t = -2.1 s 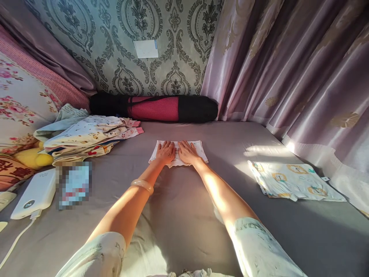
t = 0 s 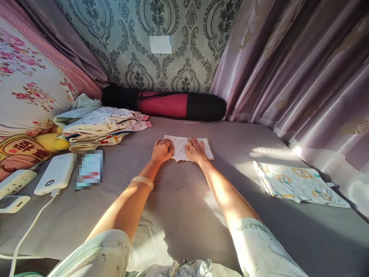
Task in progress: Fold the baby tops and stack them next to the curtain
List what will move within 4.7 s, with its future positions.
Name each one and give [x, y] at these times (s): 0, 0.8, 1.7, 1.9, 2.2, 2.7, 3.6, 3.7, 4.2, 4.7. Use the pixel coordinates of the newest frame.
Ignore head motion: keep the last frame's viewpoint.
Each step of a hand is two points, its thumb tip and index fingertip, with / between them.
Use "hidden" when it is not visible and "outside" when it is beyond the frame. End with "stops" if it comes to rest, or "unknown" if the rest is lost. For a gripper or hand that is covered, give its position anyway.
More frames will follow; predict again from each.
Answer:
left hand: [172, 147]/[174, 144] [169, 145]/[172, 142] [157, 142]/[161, 136] [157, 141]/[160, 136] [158, 140]/[162, 136] [175, 146]/[176, 141] [177, 149]/[177, 142] [177, 149]/[176, 141] [176, 148]/[175, 141] [165, 142]/[162, 143]
right hand: [187, 146]/[188, 140] [178, 145]/[180, 139] [168, 142]/[169, 137] [163, 143]/[164, 137] [164, 142]/[164, 137] [180, 144]/[180, 139] [188, 144]/[189, 139] [189, 144]/[190, 139] [197, 145]/[199, 140] [212, 145]/[211, 146]

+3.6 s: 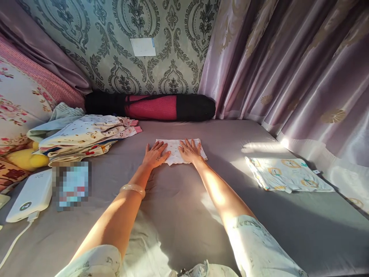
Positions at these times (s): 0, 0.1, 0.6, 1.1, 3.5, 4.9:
folded white baby top with faint print: [178, 151] [178, 151] [178, 151] [180, 153] [291, 174] [302, 178]
left hand: [169, 152]/[168, 145] [169, 152]/[168, 144] [168, 151]/[167, 144] [156, 146]/[154, 148] [252, 159]/[249, 160] [260, 170]/[256, 170]
right hand: [180, 146]/[181, 141] [181, 145]/[182, 141] [189, 146]/[192, 141] [205, 144]/[204, 145] [303, 161]/[309, 161] [307, 164]/[312, 169]

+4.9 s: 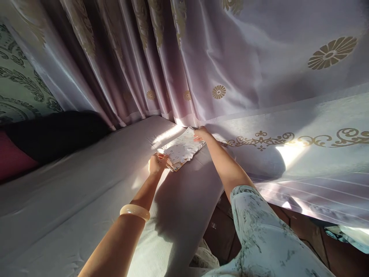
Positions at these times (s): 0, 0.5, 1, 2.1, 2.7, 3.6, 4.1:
left hand: [167, 156]/[166, 157] [180, 163]/[181, 157] [182, 169]/[182, 159] [48, 228]/[52, 216] [46, 229]/[47, 216] unknown
right hand: [190, 131]/[195, 132] [185, 136]/[185, 135] [185, 137]/[186, 134] [155, 152]/[153, 150] [63, 219]/[64, 208] [58, 225]/[58, 214] [58, 225]/[57, 214]

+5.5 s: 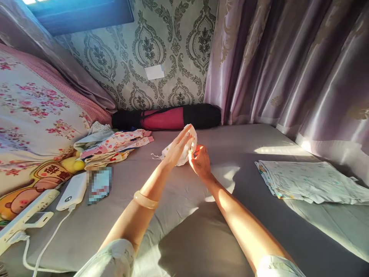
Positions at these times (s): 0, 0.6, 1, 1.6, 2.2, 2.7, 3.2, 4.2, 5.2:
white tie-front baby top with hippo print: [180, 150] [197, 147] [201, 156] [199, 160] [200, 155] [201, 152] [201, 152] [198, 154] [179, 137]
left hand: [188, 133]/[191, 124] [187, 145]/[188, 133] [192, 147]/[194, 149] [198, 147]/[198, 149] [196, 160]/[192, 161] unknown
right hand: [192, 151]/[193, 149] [214, 140]/[208, 141] [212, 149]/[214, 154] [201, 150]/[200, 151] [209, 141]/[210, 146] [207, 139]/[207, 143] [207, 139]/[208, 143] [212, 140]/[213, 146] [208, 112]/[207, 116]

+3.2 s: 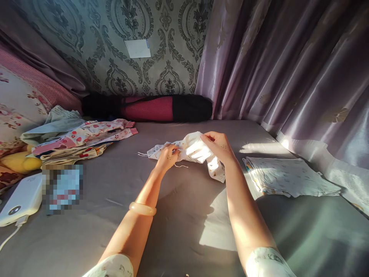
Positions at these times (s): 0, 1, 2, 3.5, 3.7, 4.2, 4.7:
white tie-front baby top with hippo print: [191, 149] [189, 152] [168, 134] [173, 131] [174, 134] [169, 169] [180, 176]
left hand: [177, 151]/[179, 152] [174, 144]/[171, 142] [126, 105]/[126, 107] [145, 108]/[147, 109] [144, 111]/[146, 112] [125, 121]/[129, 124] [157, 151]/[158, 152]
right hand: [200, 136]/[200, 140] [205, 137]/[205, 142] [204, 104]/[203, 110] [205, 108]/[201, 109] [208, 108]/[202, 111] [206, 119]/[206, 124] [198, 146]/[196, 148]

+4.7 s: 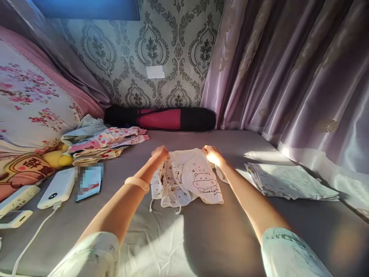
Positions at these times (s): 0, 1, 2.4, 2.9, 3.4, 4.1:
white tie-front baby top with hippo print: [187, 177] [186, 165] [185, 159] stops
left hand: [167, 154]/[168, 156] [168, 145]/[168, 146] [157, 163]/[155, 161] unknown
right hand: [204, 151]/[202, 153] [200, 145]/[198, 147] [225, 153]/[226, 154] [230, 150]/[229, 148] [196, 157]/[195, 158] [188, 157]/[187, 161]

